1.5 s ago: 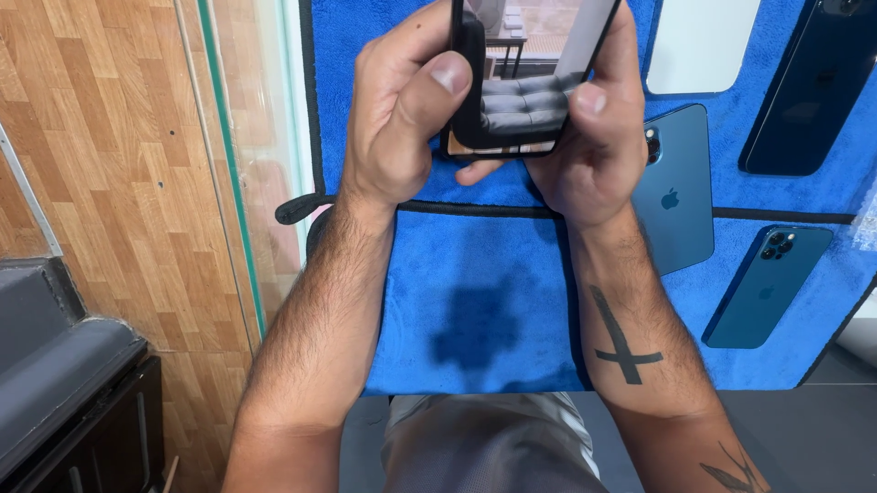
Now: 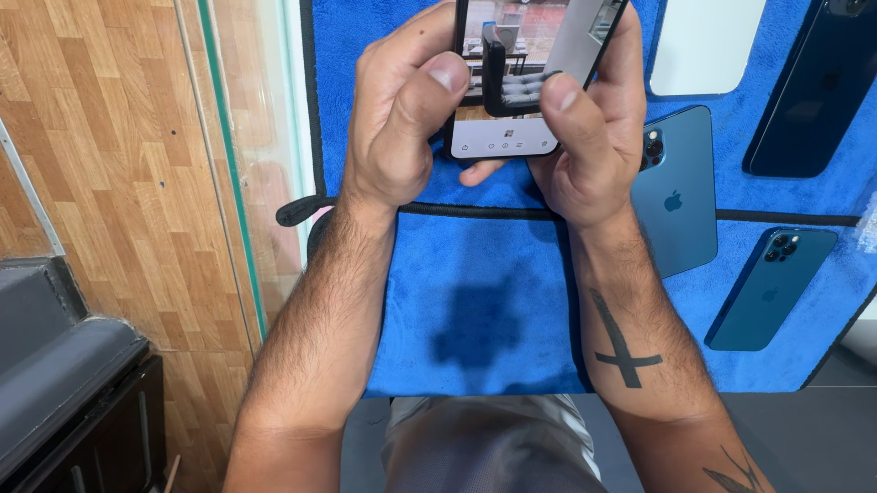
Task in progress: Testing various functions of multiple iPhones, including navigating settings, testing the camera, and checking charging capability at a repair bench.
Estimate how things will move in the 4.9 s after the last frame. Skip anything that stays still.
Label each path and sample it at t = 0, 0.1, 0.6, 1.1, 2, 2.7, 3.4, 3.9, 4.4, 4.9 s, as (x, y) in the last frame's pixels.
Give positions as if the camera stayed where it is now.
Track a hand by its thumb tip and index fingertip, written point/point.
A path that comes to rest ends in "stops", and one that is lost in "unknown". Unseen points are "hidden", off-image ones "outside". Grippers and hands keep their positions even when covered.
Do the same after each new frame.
dark iPhone with lit screen: (528, 58) (524, 55) (524, 48) (520, 47) (530, 42) (530, 36) (614, 79) (585, 82) (580, 86) (576, 88)
left hand: (452, 59)/(512, 55) (453, 58)/(511, 51) (442, 43)/(475, 81) (440, 33)/(463, 85) (449, 43)/(491, 73) (444, 36)/(455, 87) (474, 113)/(526, 23) (483, 118)/(501, 56) (503, 114)/(492, 43) (505, 114)/(512, 48)
right hand: (552, 88)/outside (534, 103)/outside (535, 114)/outside (477, 132)/outside (547, 78)/(557, 7) (550, 87)/(544, 3) (589, 129)/(614, 47) (672, 103)/(618, 47) (587, 110)/(617, 56) (576, 101)/(620, 55)

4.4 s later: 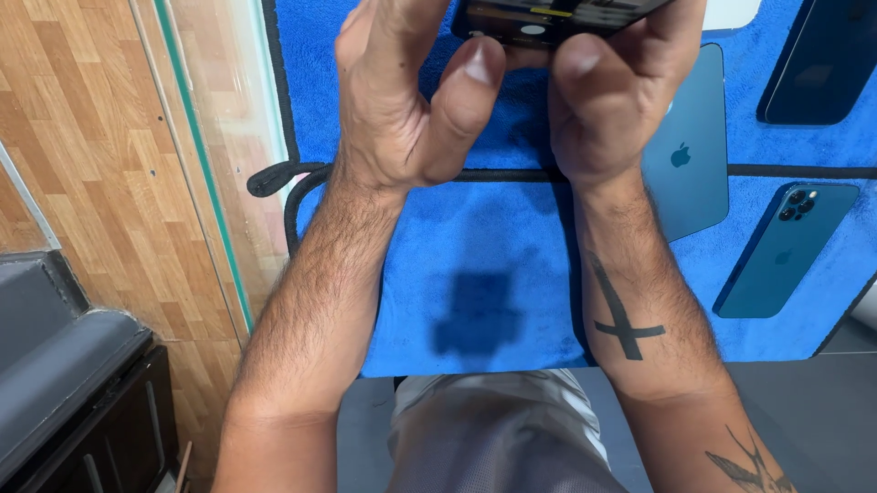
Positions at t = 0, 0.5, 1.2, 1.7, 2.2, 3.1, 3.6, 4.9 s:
dark iPhone with lit screen: (569, 11) (564, 14) (563, 14) (562, 16) (559, 19) (560, 19) (559, 20) (541, 15)
left hand: (482, 51)/outside (483, 47)/outside (477, 49)/(488, 14) (476, 46)/(479, 22) (481, 43)/(489, 10) (476, 41)/(483, 15) (479, 45)/(482, 22) (452, 23)/(467, 3)
right hand: (579, 44)/outside (565, 33)/outside (539, 30)/outside (541, 23)/outside unknown

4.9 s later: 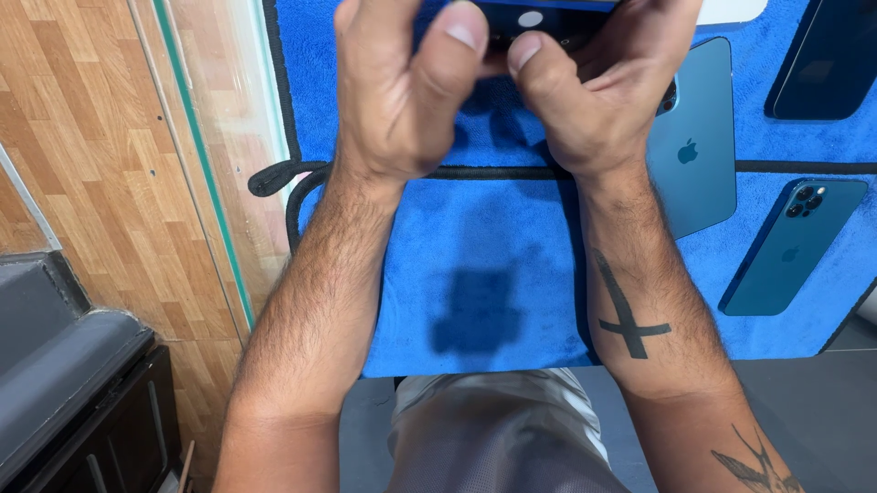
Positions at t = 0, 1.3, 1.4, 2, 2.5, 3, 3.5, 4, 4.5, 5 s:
dark iPhone with lit screen: (548, 11) outside outside outside outside outside outside outside outside outside
left hand: (460, 19)/outside outside outside outside outside outside outside outside outside (440, 3)/outside
right hand: (529, 36)/outside (518, 43)/outside (520, 37)/outside (563, 7)/outside outside outside outside outside outside (569, 18)/outside

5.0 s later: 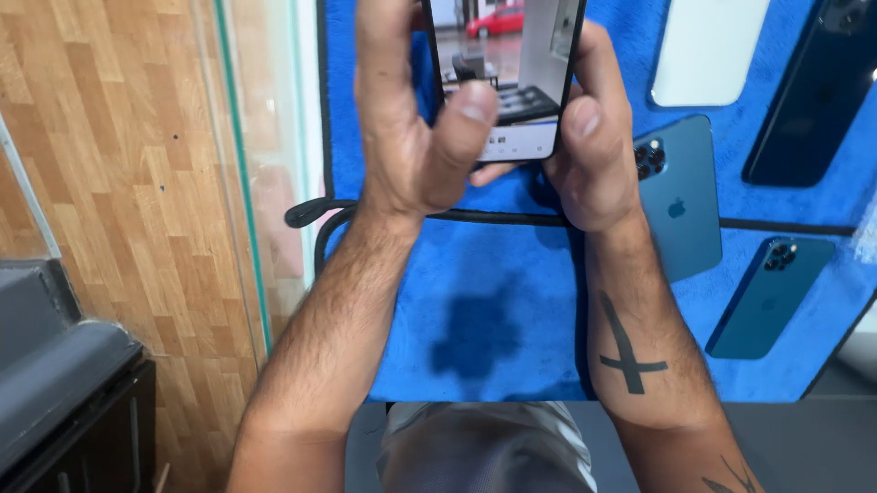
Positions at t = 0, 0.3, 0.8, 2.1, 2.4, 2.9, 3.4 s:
dark iPhone with lit screen: (503, 55) (473, 50) (482, 42) (471, 51) (490, 48) (497, 45) (533, 42)
left hand: (477, 91)/outside (503, 100)/outside (481, 63)/outside (442, 40)/outside (462, 55)/outside (498, 58)/outside (467, 58)/outside
right hand: (579, 111)/(529, 34) (531, 135)/(502, 54) (545, 124)/(506, 45) (519, 139)/(501, 56) (535, 125)/(514, 44) (539, 129)/(520, 39) (525, 120)/(556, 16)

